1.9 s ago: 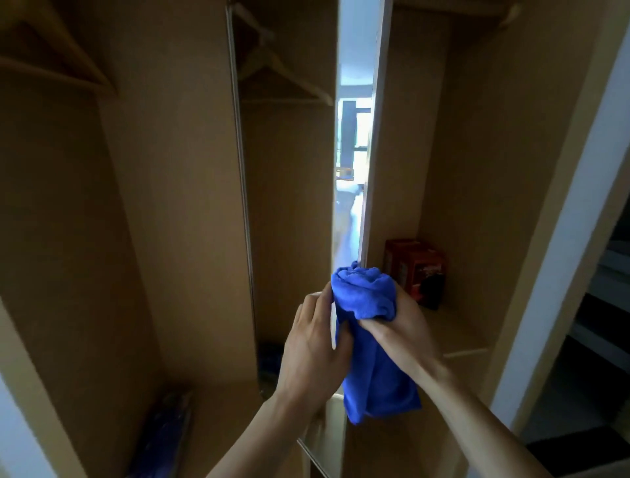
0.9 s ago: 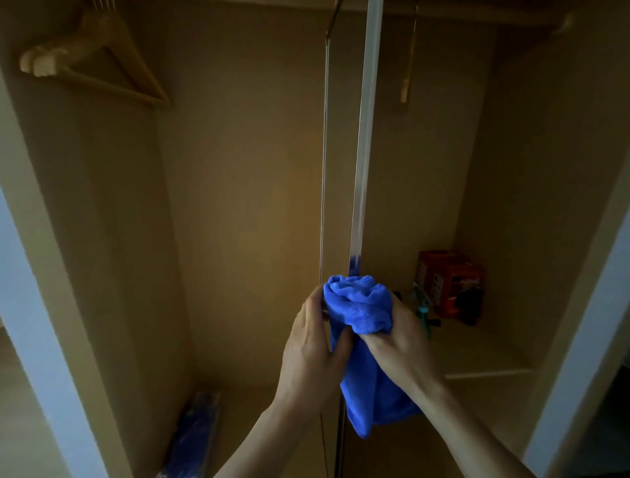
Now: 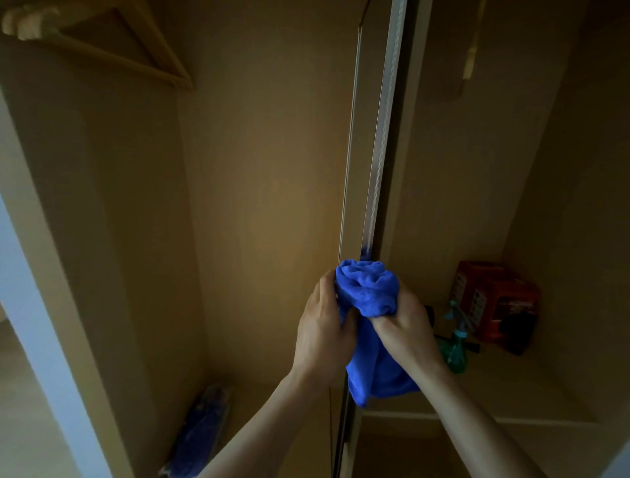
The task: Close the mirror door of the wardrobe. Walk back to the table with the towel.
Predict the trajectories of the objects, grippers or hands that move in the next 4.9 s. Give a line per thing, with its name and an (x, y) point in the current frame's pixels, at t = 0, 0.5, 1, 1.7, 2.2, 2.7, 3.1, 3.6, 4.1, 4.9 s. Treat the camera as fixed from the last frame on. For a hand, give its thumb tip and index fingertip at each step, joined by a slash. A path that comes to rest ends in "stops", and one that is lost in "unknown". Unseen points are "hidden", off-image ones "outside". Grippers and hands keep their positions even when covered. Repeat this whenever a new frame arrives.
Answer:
blue towel: (369, 325) (362, 303) (364, 306) outside outside hidden hidden hidden hidden hidden
metal-framed mirror door: (358, 204) (357, 196) (357, 200) (348, 236) (348, 236) hidden hidden hidden hidden hidden
left hand: (354, 307)/(346, 273) (345, 293)/(344, 266) (351, 293)/(342, 265) (392, 443)/(378, 388) outside unknown
right hand: (362, 295)/(355, 277) (353, 275)/(349, 258) (353, 279)/(346, 271) (386, 412)/(384, 387) outside unknown

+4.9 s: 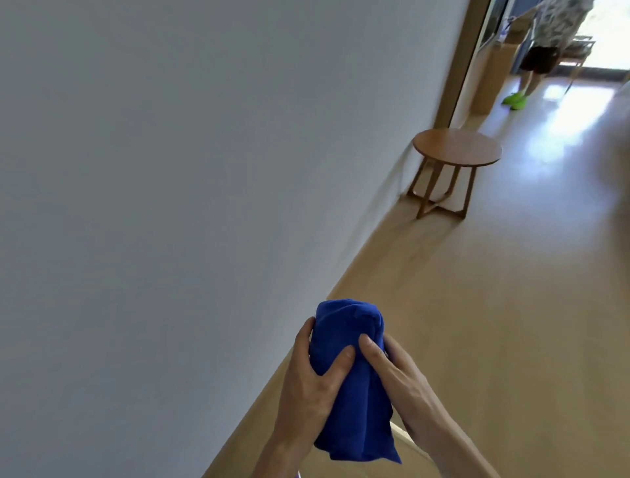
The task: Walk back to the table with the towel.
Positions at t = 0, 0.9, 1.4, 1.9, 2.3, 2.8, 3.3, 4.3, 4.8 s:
blue towel: (354, 382) (394, 269) (474, 226) (501, 209) (504, 172) (497, 150) (529, 136) (530, 111) (552, 107)
left hand: (352, 344)/(324, 311) (401, 243)/(388, 229) (481, 200)/(458, 196) (509, 185)/(489, 184) (511, 153)/(497, 155) (504, 130)/(487, 136) (535, 117)/(515, 125) (534, 99)/(521, 104) (551, 99)/(537, 100)
right hand: (362, 335)/(350, 336) (408, 244)/(403, 252) (489, 204)/(479, 212) (512, 194)/(506, 199) (515, 156)/(512, 164) (506, 138)/(503, 145) (536, 126)/(532, 131) (537, 101)/(534, 105) (557, 98)/(553, 102)

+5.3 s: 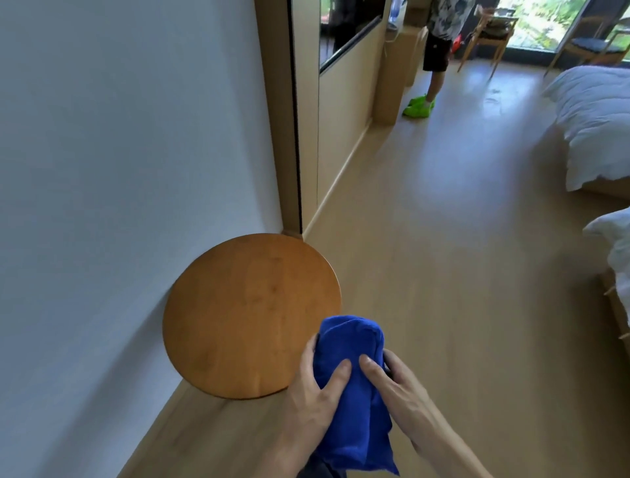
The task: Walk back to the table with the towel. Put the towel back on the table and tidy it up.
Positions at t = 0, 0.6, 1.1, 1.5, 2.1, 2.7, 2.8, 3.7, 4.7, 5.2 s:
blue towel: (353, 394) (301, 283) (276, 245) (264, 264) (253, 301) (249, 296) (250, 298) (250, 298) (247, 293) (248, 292)
left hand: (347, 358)/(320, 332) (286, 262)/(262, 256) (258, 238)/(234, 250) (241, 257)/(224, 272) (219, 307)/(227, 293) (233, 302)/(212, 311) (235, 306)/(210, 314) (236, 305)/(214, 306) (230, 303)/(217, 303) (223, 304)/(216, 306)
right hand: (361, 354)/(355, 354) (298, 258)/(297, 266) (260, 228)/(260, 231) (248, 260)/(254, 263) (244, 295)/(239, 301) (252, 279)/(245, 266) (255, 277)/(246, 264) (246, 286)/(241, 282) (233, 270)/(233, 272) (234, 272)/(227, 270)

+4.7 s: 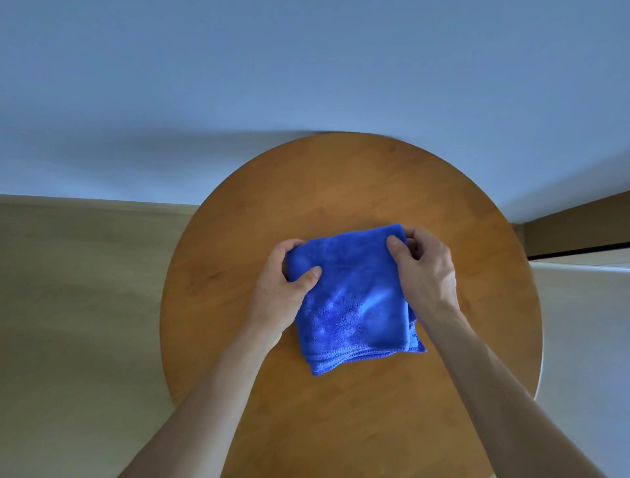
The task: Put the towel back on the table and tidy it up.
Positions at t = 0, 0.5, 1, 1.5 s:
left hand: (320, 270)/(309, 244) (314, 253)/(304, 245) (330, 270)/(318, 234) (331, 282)/(317, 245)
right hand: (394, 237)/(388, 238) (392, 235)/(390, 216) (391, 259)/(394, 244) (356, 274)/(350, 239)

